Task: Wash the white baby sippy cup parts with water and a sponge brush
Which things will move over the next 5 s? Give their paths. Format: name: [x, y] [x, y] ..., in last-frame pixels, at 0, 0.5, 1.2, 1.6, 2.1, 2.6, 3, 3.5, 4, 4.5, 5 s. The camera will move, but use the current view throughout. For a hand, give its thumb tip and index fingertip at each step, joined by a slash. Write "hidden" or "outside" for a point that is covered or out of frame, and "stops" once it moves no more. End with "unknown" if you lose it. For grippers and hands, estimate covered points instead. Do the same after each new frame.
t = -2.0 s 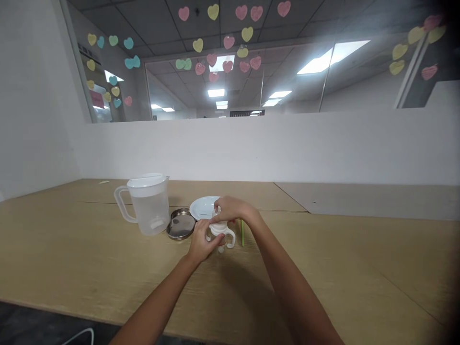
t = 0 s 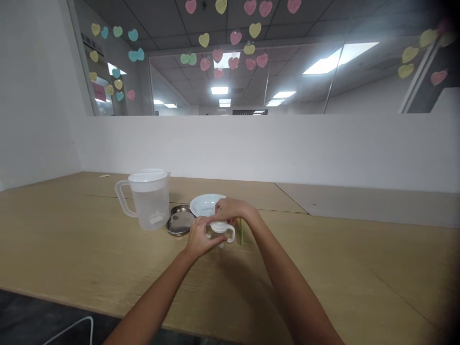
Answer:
white screw collar ring: [219, 223] [220, 220] [218, 210] [223, 187] [226, 180] [227, 184] [224, 189] [203, 212] [199, 211] [199, 214] [201, 210]
clear silicone nipple: [219, 215] [220, 214] [219, 203] [226, 180] [231, 175] [231, 179] [227, 184] [206, 206] [201, 203] [195, 199] [214, 204]
thin straw with white weight: hidden hidden [219, 224] [219, 204] [209, 197] [205, 208] [203, 208] hidden hidden hidden hidden
left hand: [225, 235]/[216, 221] [225, 236]/[217, 220] [224, 235]/[216, 217] [224, 234]/[207, 204] [202, 217]/[207, 212] [202, 215]/[201, 208] [202, 216]/[204, 205] [207, 216]/[203, 204] [207, 218]/[196, 201] [203, 216]/[196, 204] [205, 214]/[197, 203]
right hand: [209, 219]/[217, 217] [215, 214]/[222, 212] [225, 198]/[219, 201] [229, 173]/[228, 177] [235, 169]/[234, 171] [235, 172]/[233, 175] [230, 177]/[228, 181] [209, 211]/[205, 205] [204, 209]/[201, 208] [196, 196]/[193, 197] [212, 203]/[213, 204]

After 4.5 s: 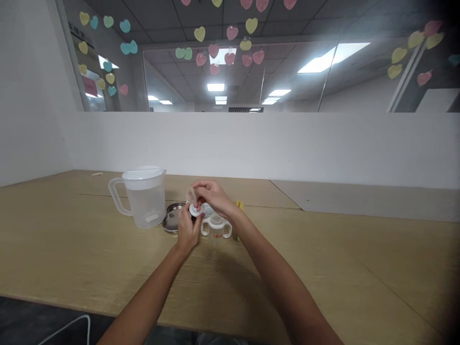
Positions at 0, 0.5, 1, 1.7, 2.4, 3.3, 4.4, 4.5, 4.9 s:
clear plastic pitcher with white lid: [146, 197] [146, 197] [146, 197] [146, 197] [147, 195] [180, 190] [186, 189] [188, 190] [188, 197]
white screw collar ring: [195, 211] [197, 207] [210, 208] [207, 212] stops
clear silicone nipple: [192, 196] [210, 201] [212, 203] [214, 206] [214, 206] hidden hidden hidden hidden
left hand: [200, 213]/[193, 201] [201, 211]/[194, 200] [211, 221]/[205, 203] [181, 205]/[169, 193] [164, 207]/[130, 203] [172, 208]/[171, 192] [181, 210]/[164, 190] [181, 211]/[163, 191] [178, 210]/[162, 190]
right hand: [193, 193]/[190, 194] [208, 200]/[210, 201] [213, 206]/[213, 203] [233, 182]/[232, 180] [231, 175]/[229, 175] [217, 186]/[215, 182] [213, 189]/[209, 182] [211, 192]/[207, 184] [213, 206]/[204, 195]

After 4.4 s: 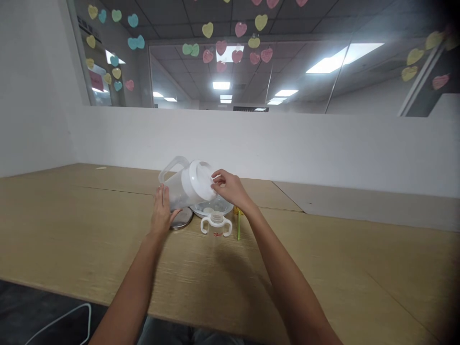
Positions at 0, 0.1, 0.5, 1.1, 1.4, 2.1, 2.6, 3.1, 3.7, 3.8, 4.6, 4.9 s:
clear plastic pitcher with white lid: [188, 186] [190, 187] [190, 194] [161, 178] [154, 177] [148, 181] [151, 188] stops
yellow sponge brush with green handle: [238, 218] [238, 218] [238, 218] [238, 218] [238, 218] [238, 218] [238, 218] [238, 218] [238, 218] [238, 218] [238, 216] [241, 207]
left hand: [183, 207]/[167, 187] [183, 208]/[165, 187] [179, 206]/[165, 186] [172, 200]/[142, 189] [168, 199]/[137, 191] [163, 202]/[133, 196] [162, 205]/[135, 198] [173, 200]/[152, 190] [218, 228]/[216, 211] [218, 228]/[216, 211] [217, 229]/[214, 209] [215, 228]/[212, 207]
right hand: [215, 187]/[212, 180] [214, 190]/[209, 181] [215, 204]/[206, 193] [190, 192]/[183, 177] [193, 189]/[189, 174] [199, 182]/[195, 170] [200, 180]/[196, 169] [217, 172]/[214, 164] [231, 196]/[228, 195] [232, 193]/[229, 192] [233, 221]/[238, 228] [241, 217]/[240, 224]

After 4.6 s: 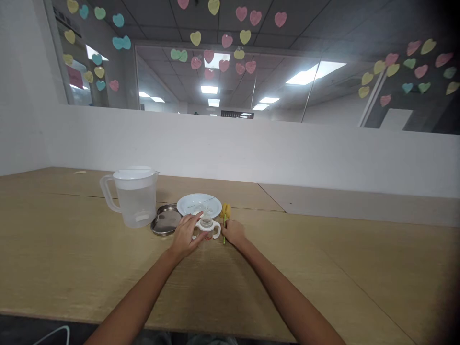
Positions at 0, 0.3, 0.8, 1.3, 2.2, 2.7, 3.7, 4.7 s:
yellow sponge brush with green handle: [226, 219] [228, 211] stops
right hand: [221, 223]/[226, 229] [229, 219]/[228, 226] [232, 216]/[229, 221] [230, 218]/[230, 220] stops

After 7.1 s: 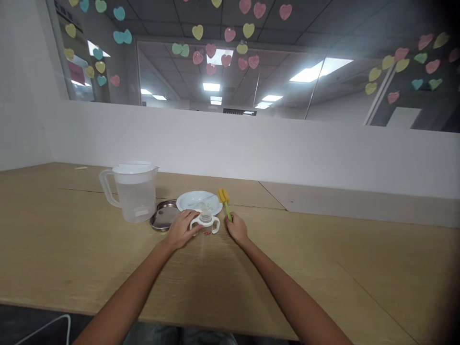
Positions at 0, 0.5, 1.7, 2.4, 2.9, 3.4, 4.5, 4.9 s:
thin straw with white weight: hidden hidden hidden [209, 202] [210, 204] [176, 206] [173, 210] [169, 214]
left hand: [201, 222]/[201, 214] [198, 209]/[204, 208] [203, 202]/[205, 202] [212, 190]/[213, 194] [212, 187]/[213, 194] [175, 192]/[177, 195] [170, 207]/[172, 198] [169, 208]/[172, 207]
right hand: [227, 216]/[227, 219] [227, 217]/[227, 220] [228, 217]/[227, 220] [226, 210]/[224, 213] [233, 210]/[233, 212] stops

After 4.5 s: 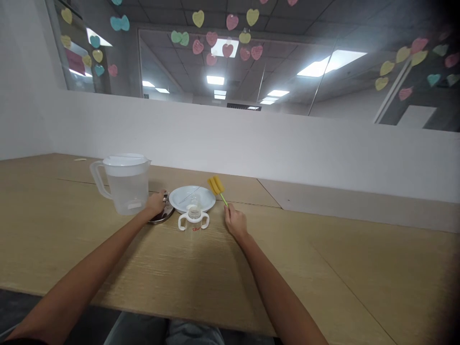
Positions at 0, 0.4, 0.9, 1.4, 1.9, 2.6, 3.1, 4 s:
yellow sponge brush with green handle: [221, 195] [222, 194] [219, 197] [214, 200] [212, 201] [216, 195] [218, 194] [212, 200]
clear silicone nipple: [195, 198] [195, 198] [197, 198] [191, 184] [195, 189] [162, 194] [161, 199] [161, 209]
thin straw with white weight: [165, 203] [160, 207] [154, 213] stops
left hand: [164, 201]/[166, 192] [162, 201]/[165, 200] [201, 197]/[198, 194] [194, 177]/[194, 179] [201, 195]/[202, 184] [159, 197]/[164, 188] [175, 190]/[181, 185] [188, 176]/[187, 177]
right hand: [226, 208]/[227, 210] [226, 207]/[227, 210] [224, 209]/[225, 212] [220, 211]/[222, 214] [216, 211]/[218, 213] [220, 207]/[220, 211] [222, 206]/[221, 210] [219, 209]/[220, 211]

